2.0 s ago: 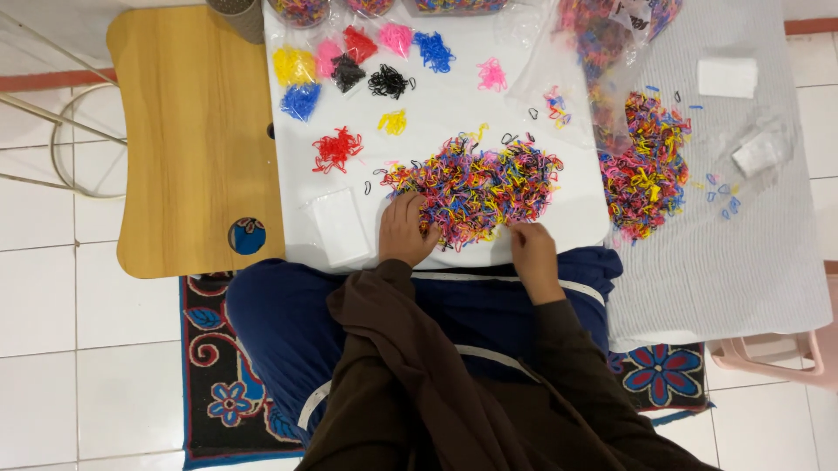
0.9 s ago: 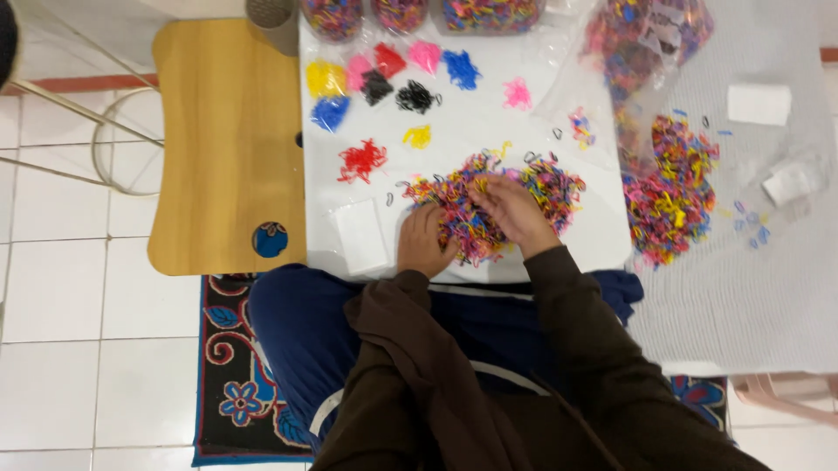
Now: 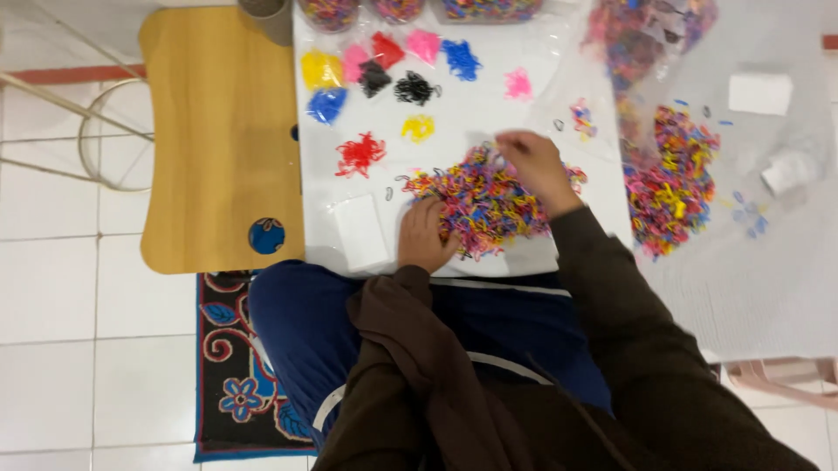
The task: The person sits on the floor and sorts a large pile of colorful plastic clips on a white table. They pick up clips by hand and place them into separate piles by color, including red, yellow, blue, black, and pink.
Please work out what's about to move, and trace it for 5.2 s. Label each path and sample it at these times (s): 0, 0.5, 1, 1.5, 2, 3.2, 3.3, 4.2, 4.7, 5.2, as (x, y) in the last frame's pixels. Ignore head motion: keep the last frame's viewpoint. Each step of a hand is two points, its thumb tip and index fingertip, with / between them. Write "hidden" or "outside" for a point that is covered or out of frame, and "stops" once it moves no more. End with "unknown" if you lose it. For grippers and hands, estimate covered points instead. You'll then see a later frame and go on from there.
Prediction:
small yellow band: hidden hidden (506, 205) (503, 199) (491, 182) hidden hidden hidden hidden hidden
left hand: (457, 233)/(444, 204) (455, 234)/(444, 206) (454, 234)/(452, 203) (455, 233)/(450, 204) (456, 232)/(452, 208) (458, 232)/(448, 201) (456, 231)/(448, 201) (453, 195)/(450, 186) (450, 183)/(467, 174) (461, 199)/(464, 172)
right hand: (498, 147)/(495, 139) (504, 217)/(501, 201) (517, 206)/(509, 191) (500, 198)/(501, 191) (481, 185)/(482, 184) (417, 105)/(414, 110) (427, 128)/(426, 125) (498, 190)/(501, 187) (499, 189)/(500, 181) (503, 193)/(501, 180)

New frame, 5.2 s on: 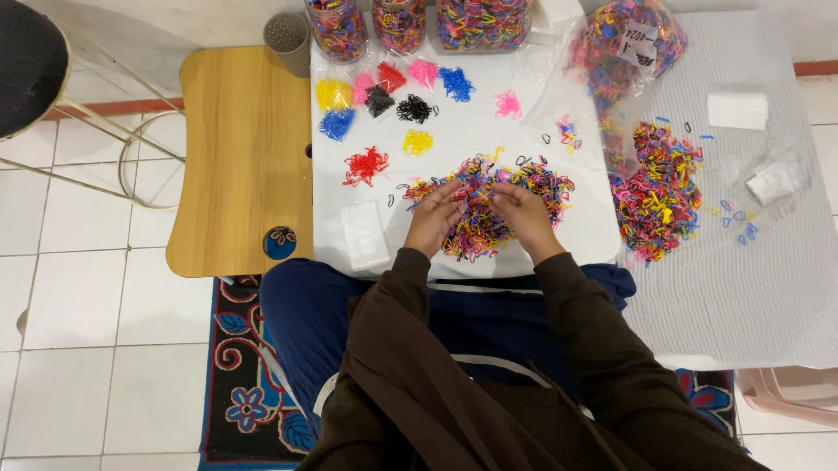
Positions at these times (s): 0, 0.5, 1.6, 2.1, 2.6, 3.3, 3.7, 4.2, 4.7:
small yellow band: hidden (467, 204) (471, 203) (460, 206) (426, 145) (435, 135) stops
left hand: (456, 203)/(458, 179) (461, 205)/(463, 183) (459, 200)/(457, 178) (456, 198)/(457, 183) (440, 207)/(440, 199) (445, 207)/(440, 194) (470, 213)/(468, 198) (500, 192)/(492, 177) (468, 189)/(471, 178)
right hand: (495, 197)/(493, 186) (466, 210)/(466, 203) (472, 206)/(472, 202) (460, 209)/(459, 204) (423, 146)/(424, 140) (454, 152)/(457, 147) (488, 200)/(486, 190) (486, 190)/(490, 180) (494, 185)/(495, 177)

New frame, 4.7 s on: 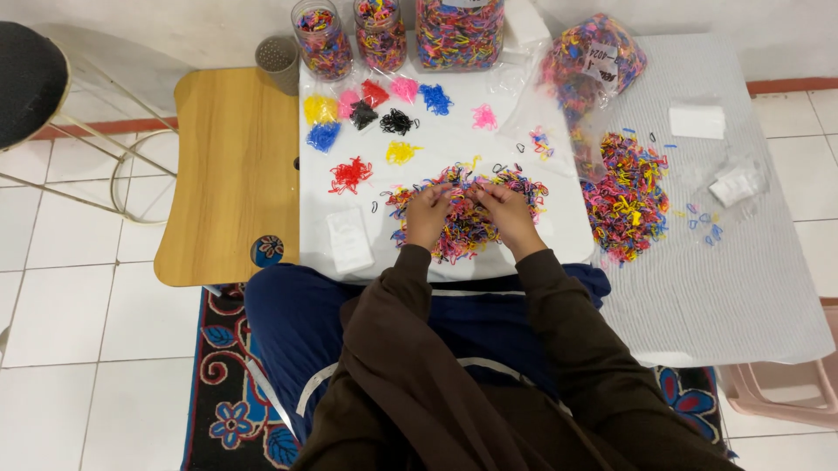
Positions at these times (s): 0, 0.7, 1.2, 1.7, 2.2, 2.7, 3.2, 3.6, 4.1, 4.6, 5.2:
small red band: hidden hidden hidden (467, 199) (454, 199) (461, 205) (457, 208) (461, 213) (436, 204) (343, 171) hidden
left hand: (448, 194)/(451, 184) (450, 193)/(451, 183) (446, 194)/(444, 179) (472, 204)/(465, 189) (449, 195)/(446, 194) (461, 206)/(457, 204) (456, 206)/(452, 206) (463, 214)/(458, 212) (440, 206)/(439, 201) (340, 173)/(336, 168) (396, 202)/(396, 195)
right hand: (472, 190)/(473, 184) (472, 192)/(468, 187) (474, 194)/(471, 189) (490, 192)/(471, 191) (493, 194)/(471, 191) (476, 215)/(470, 190) (468, 215)/(467, 189) (462, 214)/(464, 190) (457, 226)/(452, 185) (462, 225)/(467, 202) (459, 227)/(466, 205)

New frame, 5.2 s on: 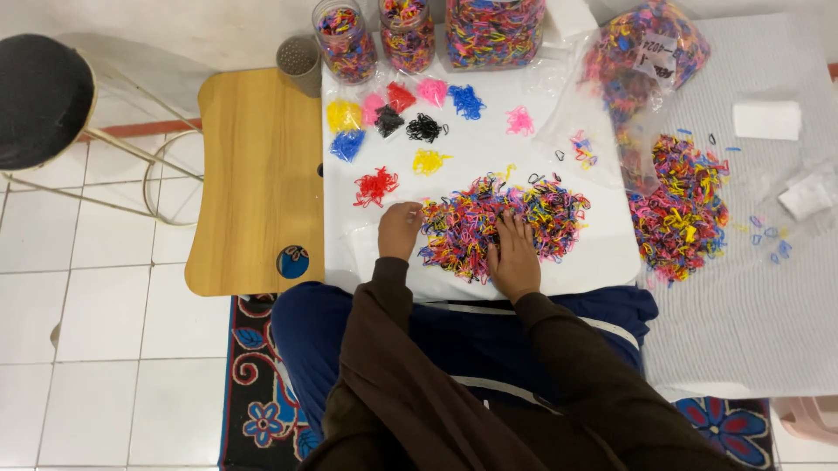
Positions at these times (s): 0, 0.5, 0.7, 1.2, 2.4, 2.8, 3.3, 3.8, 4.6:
small black band: hidden hidden hidden hidden (441, 202) (445, 197) (422, 154) (428, 122) hidden
left hand: (422, 215)/(422, 208) (415, 212)/(417, 209) (414, 214)/(416, 207) (424, 205)/(428, 202) (439, 211)/(439, 200) (448, 200)/(445, 199) (424, 154)/(420, 156) (428, 121)/(425, 121) (451, 221)/(449, 211)

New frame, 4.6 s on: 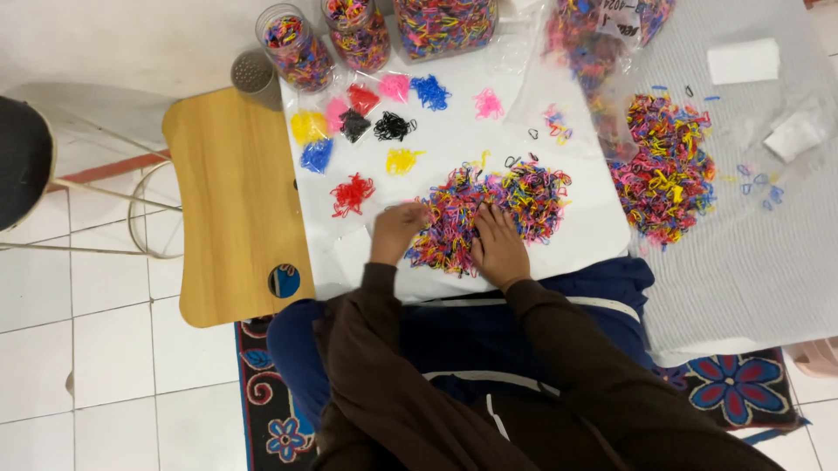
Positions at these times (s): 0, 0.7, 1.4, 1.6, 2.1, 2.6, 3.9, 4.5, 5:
small black band: hidden (467, 185) (453, 184) (440, 198) (452, 190) (461, 190) (430, 196) (382, 131) hidden
left hand: (430, 219)/(427, 209) (469, 194)/(468, 183) (441, 189)/(443, 187) (433, 197)/(437, 195) (452, 196)/(457, 190) (463, 194)/(464, 189) (420, 193)/(423, 190) (355, 129)/(379, 128) (459, 213)/(458, 197)

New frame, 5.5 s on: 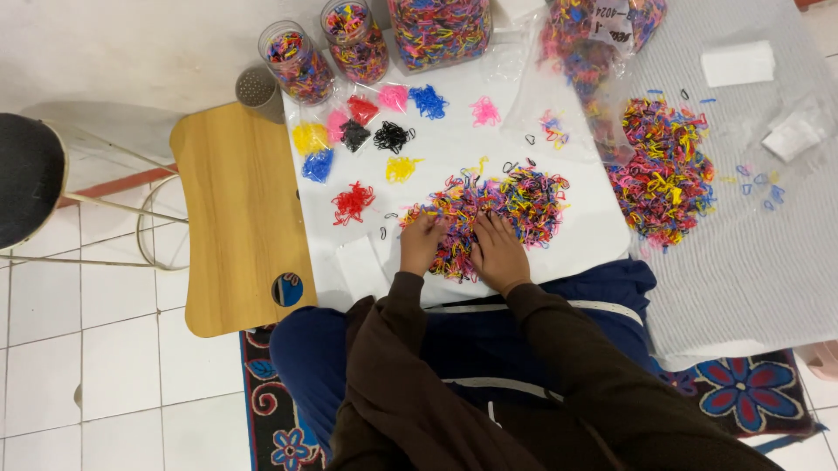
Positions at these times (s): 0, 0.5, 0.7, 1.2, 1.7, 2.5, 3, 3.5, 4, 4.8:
small red band: hidden hidden hidden hidden hidden (456, 209) (450, 220) (445, 222) (451, 221) (452, 219)
left hand: (445, 225)/(445, 223) (439, 244)/(430, 219) (442, 244)/(436, 220) (438, 226)/(441, 221) (440, 226)/(439, 222) (440, 233)/(437, 223) (441, 227)/(448, 212) (446, 223)/(446, 215) (441, 219)/(445, 211) (437, 218)/(441, 211)
right hand: (471, 242)/(472, 222) (472, 242)/(473, 222) (472, 242)/(473, 221) (474, 241)/(474, 222) (443, 225)/(440, 210) (454, 213)/(454, 211) (481, 226)/(472, 214) (464, 225)/(458, 212) (461, 225)/(460, 214) (466, 225)/(469, 213)

